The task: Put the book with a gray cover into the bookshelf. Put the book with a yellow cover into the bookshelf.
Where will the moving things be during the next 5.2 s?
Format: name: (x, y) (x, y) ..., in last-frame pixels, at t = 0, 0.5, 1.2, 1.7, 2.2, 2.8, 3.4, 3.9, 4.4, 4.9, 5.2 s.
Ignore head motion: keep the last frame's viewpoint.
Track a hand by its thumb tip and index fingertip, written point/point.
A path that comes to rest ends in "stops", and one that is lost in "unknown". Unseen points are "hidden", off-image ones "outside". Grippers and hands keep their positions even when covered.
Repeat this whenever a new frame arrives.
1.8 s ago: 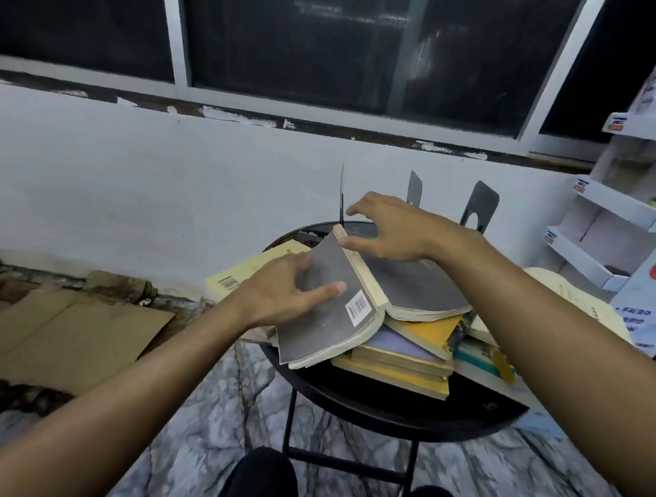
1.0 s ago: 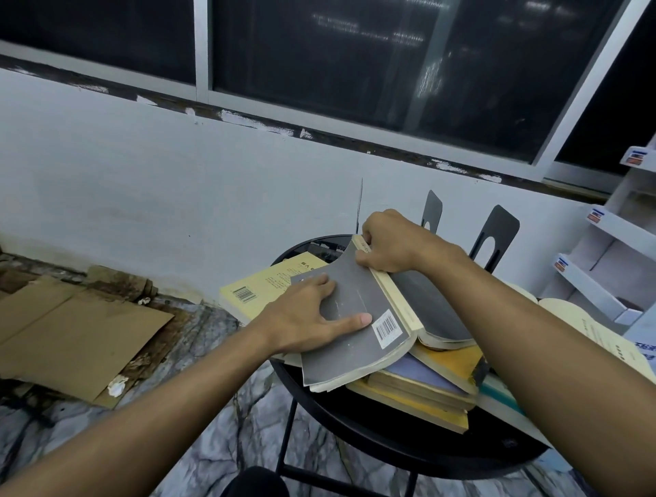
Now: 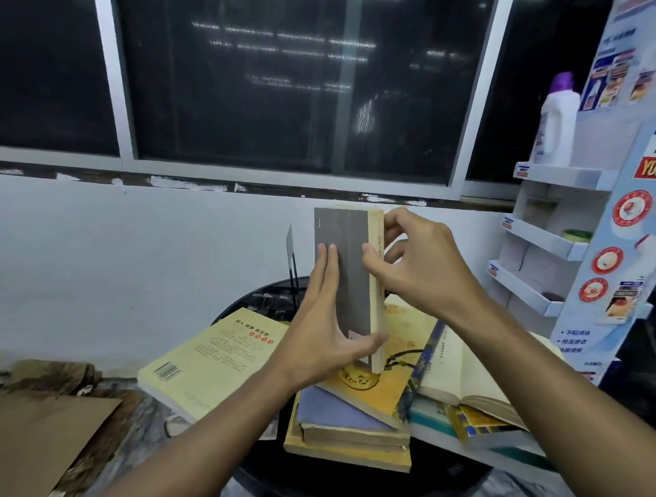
gray-covered book: (353, 285) (353, 279) (314, 252) (305, 257) (307, 260) (298, 259) (296, 257) (302, 255) (332, 254) stops
yellow book with blue spine and pendant picture: (390, 364) (390, 364) (390, 364) (390, 364) (390, 364) (390, 364) (390, 364) (390, 364) (390, 364) (370, 358) (369, 356)
left hand: (393, 333)/(332, 240) (378, 314)/(338, 233) (301, 269)/(290, 225) (297, 273)/(291, 240) (296, 275)/(292, 248) (297, 275)/(296, 243) (300, 274)/(301, 235) (304, 268)/(295, 224) (367, 315)/(356, 288) (378, 332)/(363, 322) (375, 332)/(356, 318)
right hand: (360, 245)/(372, 227) (362, 222)/(380, 220) (334, 216)/(343, 214) (320, 230)/(328, 222) (327, 232)/(331, 227) (308, 240)/(317, 239) (297, 251)/(293, 228) (316, 258)/(321, 232) (402, 318)/(421, 305) (412, 339)/(433, 339) (405, 334)/(417, 328)

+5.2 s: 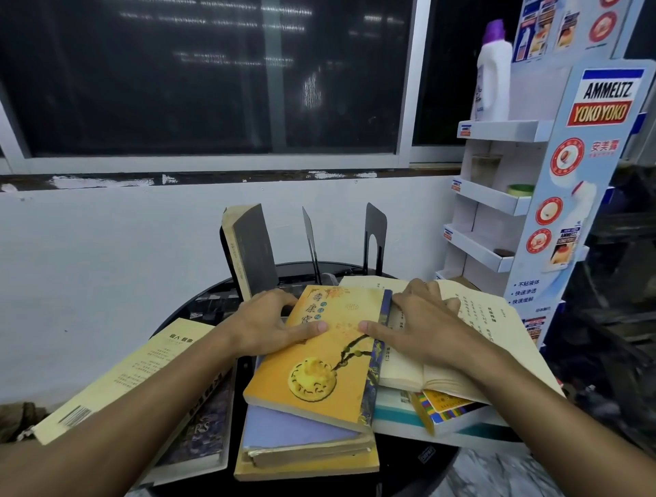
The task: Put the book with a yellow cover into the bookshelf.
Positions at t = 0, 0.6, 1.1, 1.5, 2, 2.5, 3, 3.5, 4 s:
gray-covered book: (252, 258) (252, 258) (252, 258) (236, 256) (228, 253) (221, 255) (226, 258) stops
yellow book with blue spine and pendant picture: (324, 350) (311, 308) (299, 284) (294, 245) (269, 242) (258, 256) (256, 260) (256, 262) (250, 264)
left hand: (326, 326)/(307, 311) (304, 286)/(286, 252) (289, 266)/(279, 233) (261, 248)/(239, 204) (246, 256)/(236, 213) (238, 255)/(236, 211) (234, 256)/(235, 212) (241, 257)/(237, 212) (244, 258)/(237, 215)
right hand: (358, 322)/(373, 311) (354, 252)/(372, 244) (324, 222)/(345, 215) (286, 190)/(312, 182) (270, 202)/(284, 194) (258, 225)/(268, 221) (250, 237)/(263, 229) (248, 259)/(247, 220) (243, 259)/(236, 218)

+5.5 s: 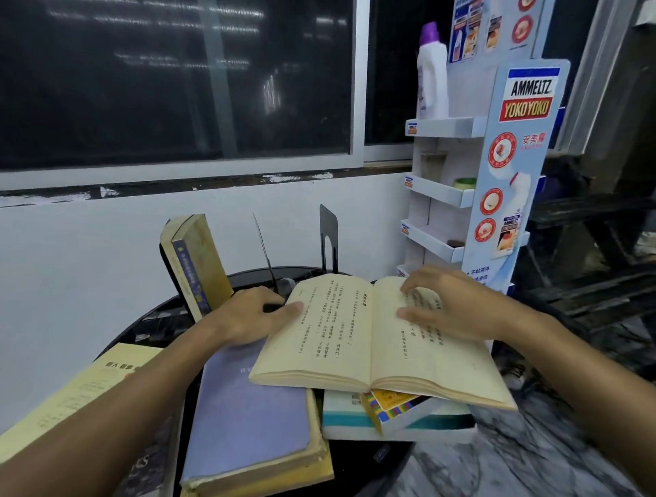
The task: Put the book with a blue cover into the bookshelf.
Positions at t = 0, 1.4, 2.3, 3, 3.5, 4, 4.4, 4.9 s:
blue book with calligraphy on the cover: (371, 336) (542, 332) (492, 341) (496, 325) (494, 264) (477, 258) hidden hidden
left hand: (303, 303)/(290, 322) (394, 231)/(405, 246) (396, 322)/(376, 297) (396, 308)/(393, 287) (371, 264)/(362, 216) (368, 270)/(365, 234) (390, 282)/(391, 246) (439, 329)/(428, 267)
right hand: (400, 312)/(400, 290) (468, 280)/(448, 283) (465, 311)/(474, 334) (462, 296)/(465, 294) (448, 248)/(456, 229) (437, 249)/(451, 220) (418, 248)/(438, 226) (416, 248)/(441, 205)

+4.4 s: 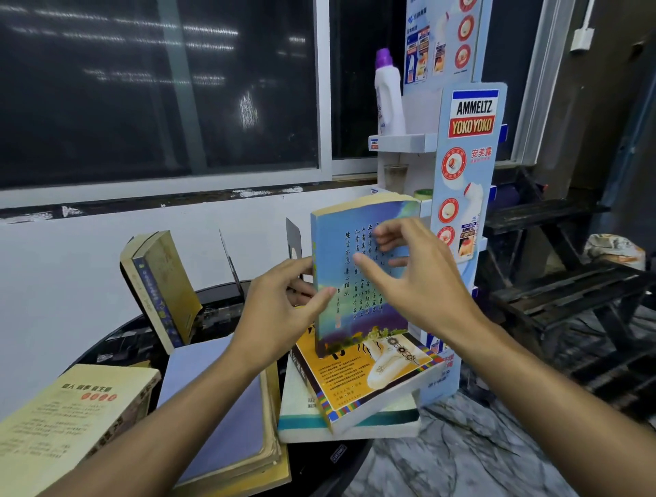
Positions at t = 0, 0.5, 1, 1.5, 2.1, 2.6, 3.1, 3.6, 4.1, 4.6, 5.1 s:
gray-covered book: (146, 301) (146, 301) (146, 301) (146, 301) (140, 313) (135, 313) (133, 324) (132, 321) stops
yellow book with blue spine and pendant picture: (166, 290) (166, 290) (166, 290) (166, 290) (154, 292) (143, 293) (134, 290) (131, 291) (125, 290) (120, 290) (114, 289)
blue book with calligraphy on the cover: (361, 272) (366, 292) (362, 296) (247, 277) (148, 266) (136, 270) (132, 281) stops
left hand: (334, 289)/(333, 256) (376, 330)/(366, 273) (379, 330)/(357, 269) (209, 281)/(195, 239) (157, 289)/(142, 246) (150, 288)/(138, 244) (151, 289)/(138, 243) (154, 289)/(141, 243) (157, 288)/(147, 243) (160, 289)/(145, 243) (162, 285)/(145, 243)
right hand: (355, 256)/(375, 235) (346, 256)/(373, 217) (365, 231)/(383, 225) (277, 211)/(299, 214) (189, 217)/(205, 215) (170, 225)/(187, 220) (169, 251)/(180, 250) (159, 269)/(165, 241) (164, 289)/(155, 241) (162, 291)/(155, 242) (179, 292)/(180, 251)

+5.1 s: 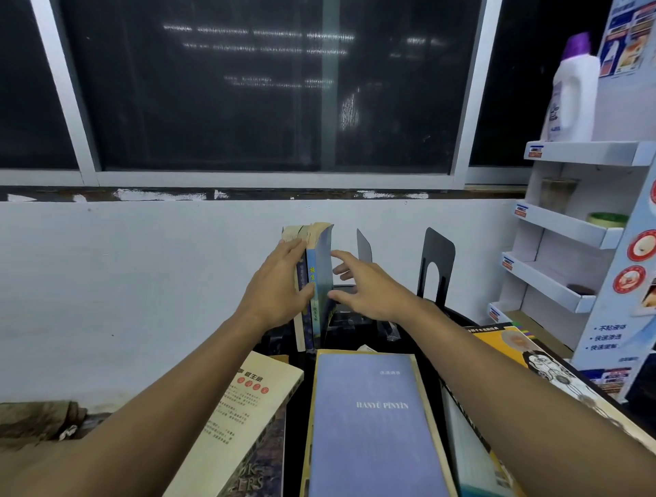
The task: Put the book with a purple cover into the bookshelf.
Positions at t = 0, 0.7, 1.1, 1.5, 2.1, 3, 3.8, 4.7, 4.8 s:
yellow book with blue spine and pendant picture: (304, 287) (335, 345) stops
blue book with calligraphy on the cover: (319, 284) (367, 323) stops
purple Hanyu Pinyin dictionary: (373, 424) (373, 424) (371, 432) (371, 427) (356, 373) (348, 359) (407, 387) (432, 371) (430, 363)
left hand: (314, 283)/(303, 237) (338, 390)/(340, 357) (346, 433)/(336, 401) (350, 432)/(343, 399) (326, 378)/(308, 320) (322, 384)/(305, 321) (414, 453)/(378, 343) (434, 415)/(418, 337) (415, 371)/(407, 317)
right hand: (328, 292)/(331, 249) (399, 393)/(409, 371) (404, 420)/(447, 439) (389, 420)/(403, 404) (392, 372)/(395, 307) (384, 357)/(407, 284) (380, 370)/(404, 325) (437, 321)/(470, 346) (436, 312)/(472, 339)

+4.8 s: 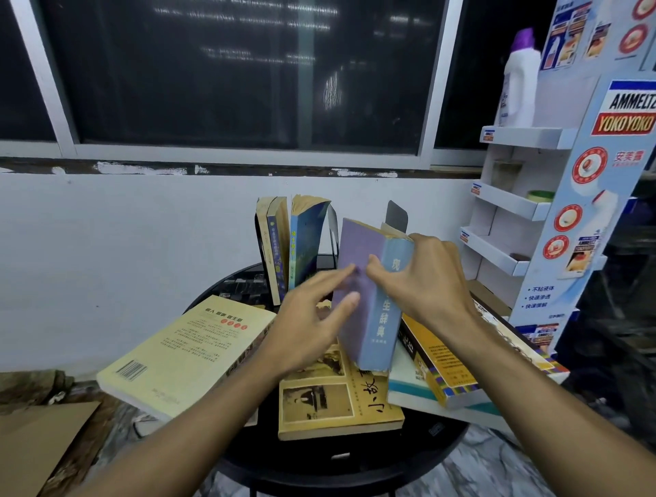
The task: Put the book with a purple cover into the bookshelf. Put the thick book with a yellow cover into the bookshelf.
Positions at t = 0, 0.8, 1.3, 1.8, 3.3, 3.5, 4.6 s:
gray-covered book: (266, 252) (273, 277) (270, 276) (270, 279) (270, 276) (271, 277) (279, 251)
yellow book with blue spine and pendant picture: (278, 250) (281, 275) (278, 273) (277, 272) (277, 272) (278, 275) (291, 248)
blue book with calligraphy on the cover: (305, 241) (298, 246) (284, 244) (282, 244) (281, 248) (283, 250) (298, 240)
purple Hanyu Pinyin dictionary: (371, 295) (340, 252) (311, 242) (303, 246) (296, 253) (298, 253) (314, 253)
left hand: (356, 296)/(353, 259) (290, 229)/(295, 202) (280, 233)/(283, 206) (279, 233)/(282, 206) (282, 233)/(284, 205) (289, 233)/(287, 204) (413, 308)/(402, 312)
right hand: (372, 252)/(397, 271) (344, 219)/(364, 225) (312, 214)/(332, 220) (302, 222)/(323, 214) (297, 252)/(303, 210) (302, 259)/(314, 213) (465, 303)/(481, 322)

